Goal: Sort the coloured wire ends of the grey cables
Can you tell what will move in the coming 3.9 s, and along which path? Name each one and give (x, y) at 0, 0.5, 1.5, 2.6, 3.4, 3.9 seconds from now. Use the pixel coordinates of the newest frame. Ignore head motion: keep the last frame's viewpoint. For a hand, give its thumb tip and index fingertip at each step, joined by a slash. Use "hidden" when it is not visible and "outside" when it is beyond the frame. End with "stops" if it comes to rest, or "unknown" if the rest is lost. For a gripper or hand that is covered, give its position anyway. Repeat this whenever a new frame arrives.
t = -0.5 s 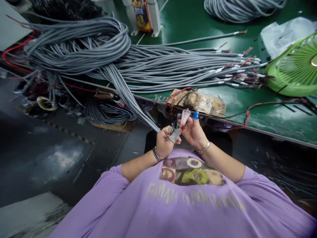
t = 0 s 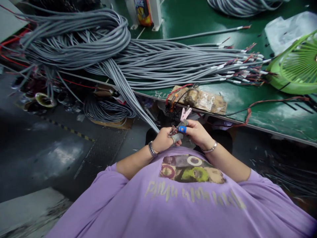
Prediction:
left hand: (186, 138)/(180, 140) (181, 130)/(179, 136) (176, 126)/(177, 130) (180, 128)/(179, 134) (184, 128)/(181, 134) (183, 127)/(181, 135)
right hand: (179, 129)/(180, 130) (179, 127)/(182, 129) (184, 124)/(185, 127) (197, 104)/(182, 116) (195, 102)/(182, 113) (191, 106)/(184, 116)

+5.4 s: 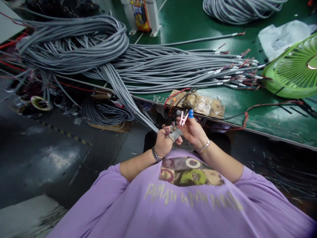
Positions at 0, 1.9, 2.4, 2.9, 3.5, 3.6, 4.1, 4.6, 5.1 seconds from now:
left hand: (182, 130)/(181, 137) (178, 135)/(179, 132) (178, 146)/(181, 127) (178, 140)/(172, 141) (180, 143)/(174, 141) (181, 144)/(174, 144) (172, 129)/(171, 135) (176, 134)/(175, 141) (177, 135)/(177, 143)
right hand: (191, 108)/(178, 119) (186, 125)/(185, 126) (173, 138)/(174, 135) (180, 128)/(184, 130) (172, 135)/(175, 135) (173, 135)/(177, 137) (175, 136)/(178, 137) (173, 131)/(175, 131) (174, 131)/(176, 131)

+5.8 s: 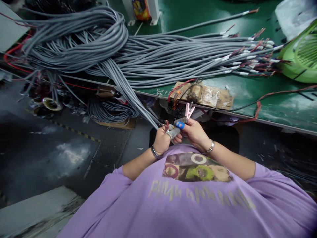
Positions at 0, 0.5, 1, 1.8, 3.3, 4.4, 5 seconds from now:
left hand: (180, 128)/(179, 136) (178, 126)/(177, 134) (184, 127)/(181, 136) (180, 127)/(177, 135) (187, 126)/(183, 134) (190, 131)/(184, 138) (188, 124)/(184, 133)
right hand: (177, 123)/(179, 126) (178, 125)/(182, 127) (182, 124)/(184, 125) (184, 124)/(187, 126) (194, 102)/(186, 111) (200, 100)/(187, 112) (192, 102)/(187, 110)

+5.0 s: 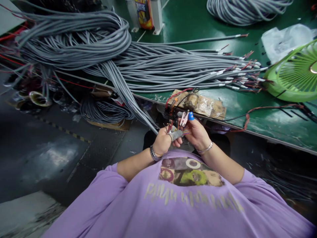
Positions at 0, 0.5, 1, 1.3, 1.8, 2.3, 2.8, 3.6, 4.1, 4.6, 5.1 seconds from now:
left hand: (184, 131)/(180, 140) (179, 132)/(176, 139) (182, 128)/(179, 137) (183, 128)/(179, 136) (179, 132)/(178, 139) (181, 128)/(180, 136) (181, 129)/(179, 137) (179, 127)/(179, 136) (180, 130)/(178, 138) (181, 138)/(177, 142) (180, 133)/(177, 141)
right hand: (189, 110)/(183, 117) (194, 109)/(183, 120) (192, 109)/(179, 120) (193, 109)/(180, 119) (191, 110)/(182, 119) (192, 111)/(176, 120) (194, 109)/(182, 117) (191, 111)/(176, 121) (196, 110)/(184, 119) (183, 132)/(183, 134) (182, 130)/(180, 130)

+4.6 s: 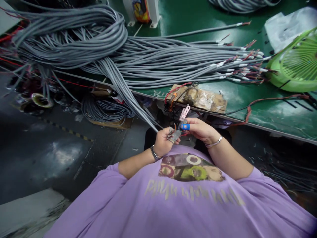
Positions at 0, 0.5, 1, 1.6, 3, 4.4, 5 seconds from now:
left hand: (181, 133)/(177, 137) (180, 128)/(178, 136) (182, 135)/(179, 141) (177, 127)/(178, 137) (182, 127)/(180, 134) (185, 126)/(181, 135) (186, 128)/(181, 136)
right hand: (183, 127)/(183, 129) (181, 125)/(180, 126) (174, 127)/(176, 128) (175, 125)/(176, 126) (188, 109)/(184, 117) (190, 105)/(183, 115) (194, 103)/(182, 113)

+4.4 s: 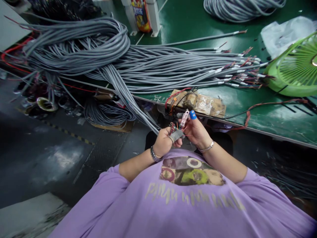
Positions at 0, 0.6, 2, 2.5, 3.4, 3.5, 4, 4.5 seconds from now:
right hand: (189, 110)/(183, 119) (193, 107)/(182, 117) (186, 128)/(181, 131) (180, 133)/(181, 134) (193, 107)/(181, 117) (196, 107)/(182, 117) (195, 108)/(184, 118) (192, 109)/(180, 119)

